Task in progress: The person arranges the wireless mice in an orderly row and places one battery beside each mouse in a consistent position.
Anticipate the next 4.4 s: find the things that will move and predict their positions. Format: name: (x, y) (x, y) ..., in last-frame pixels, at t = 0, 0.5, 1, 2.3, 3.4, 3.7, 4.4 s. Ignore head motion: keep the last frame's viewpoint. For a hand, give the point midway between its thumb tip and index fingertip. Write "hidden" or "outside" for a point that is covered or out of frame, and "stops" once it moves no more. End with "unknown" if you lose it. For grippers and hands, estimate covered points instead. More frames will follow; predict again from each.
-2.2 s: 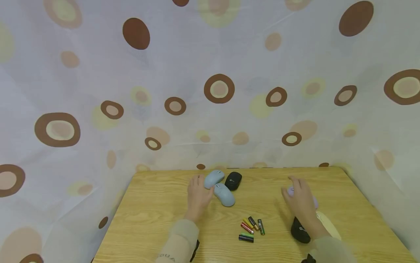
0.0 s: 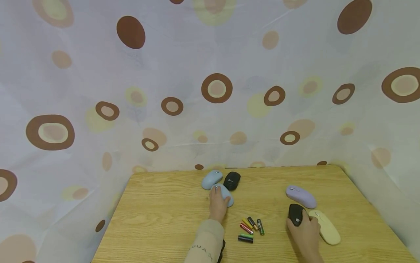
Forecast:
black wireless mouse: (297, 217) (283, 201) (276, 202) stops
light blue wireless mouse: (223, 195) (223, 195) (223, 195) (223, 194) (223, 200) (224, 204) (223, 204)
right hand: (298, 212) (285, 197) (278, 197) stops

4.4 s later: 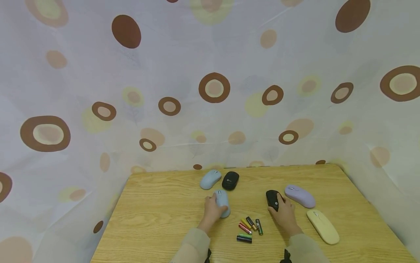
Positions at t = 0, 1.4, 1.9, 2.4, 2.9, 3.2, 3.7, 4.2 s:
light blue wireless mouse: (211, 179) (211, 179) (210, 179) (207, 182) (204, 186) (203, 187) (195, 189) (179, 196)
left hand: (226, 197) (217, 182) (215, 182) (212, 184) (210, 185) (209, 185) (202, 187) (186, 195)

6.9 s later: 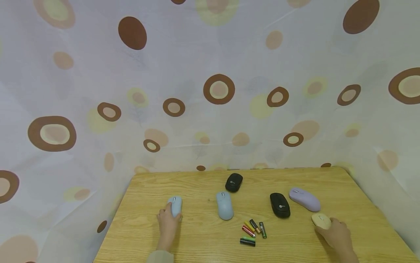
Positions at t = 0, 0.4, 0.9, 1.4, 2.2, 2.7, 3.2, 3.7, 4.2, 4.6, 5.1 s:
pale yellow wireless mouse: (327, 229) (328, 229) (322, 228) (299, 240) (293, 243) (292, 242) (291, 240) stops
right hand: (324, 220) (324, 220) (318, 219) (297, 229) (291, 232) (290, 230) (290, 227) (289, 225) (302, 202) (308, 194) (302, 196)

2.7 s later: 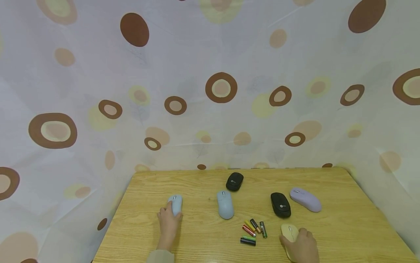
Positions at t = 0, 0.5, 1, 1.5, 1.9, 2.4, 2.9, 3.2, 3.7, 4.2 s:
lavender wireless mouse: (306, 199) (306, 199) (306, 199) (306, 199) (305, 199) (305, 199) (307, 203) (307, 204) (310, 207) (293, 201)
right hand: (291, 230) (290, 227) (290, 225) (303, 202) (309, 194) (303, 196) (305, 198) (306, 201) (308, 200) (292, 196)

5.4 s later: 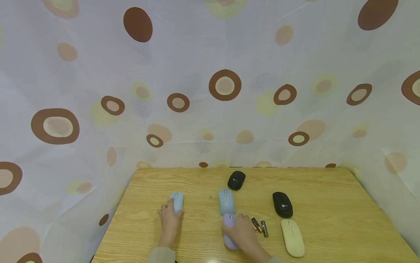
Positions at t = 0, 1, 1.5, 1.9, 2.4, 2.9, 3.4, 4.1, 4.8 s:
right hand: (235, 220) (230, 221) (240, 207) (271, 207) (295, 221) (291, 225) stops

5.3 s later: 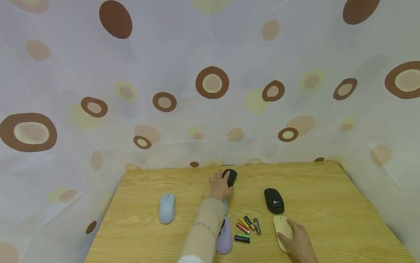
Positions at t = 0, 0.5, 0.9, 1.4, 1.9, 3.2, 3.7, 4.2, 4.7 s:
black wireless mouse: (228, 179) (229, 179) (231, 180) (237, 184) (237, 185) (188, 198) (159, 225) (158, 237) (159, 241)
left hand: (236, 177) (237, 178) (238, 180) (243, 181) (244, 184) (199, 194) (172, 220) (169, 232) (170, 236)

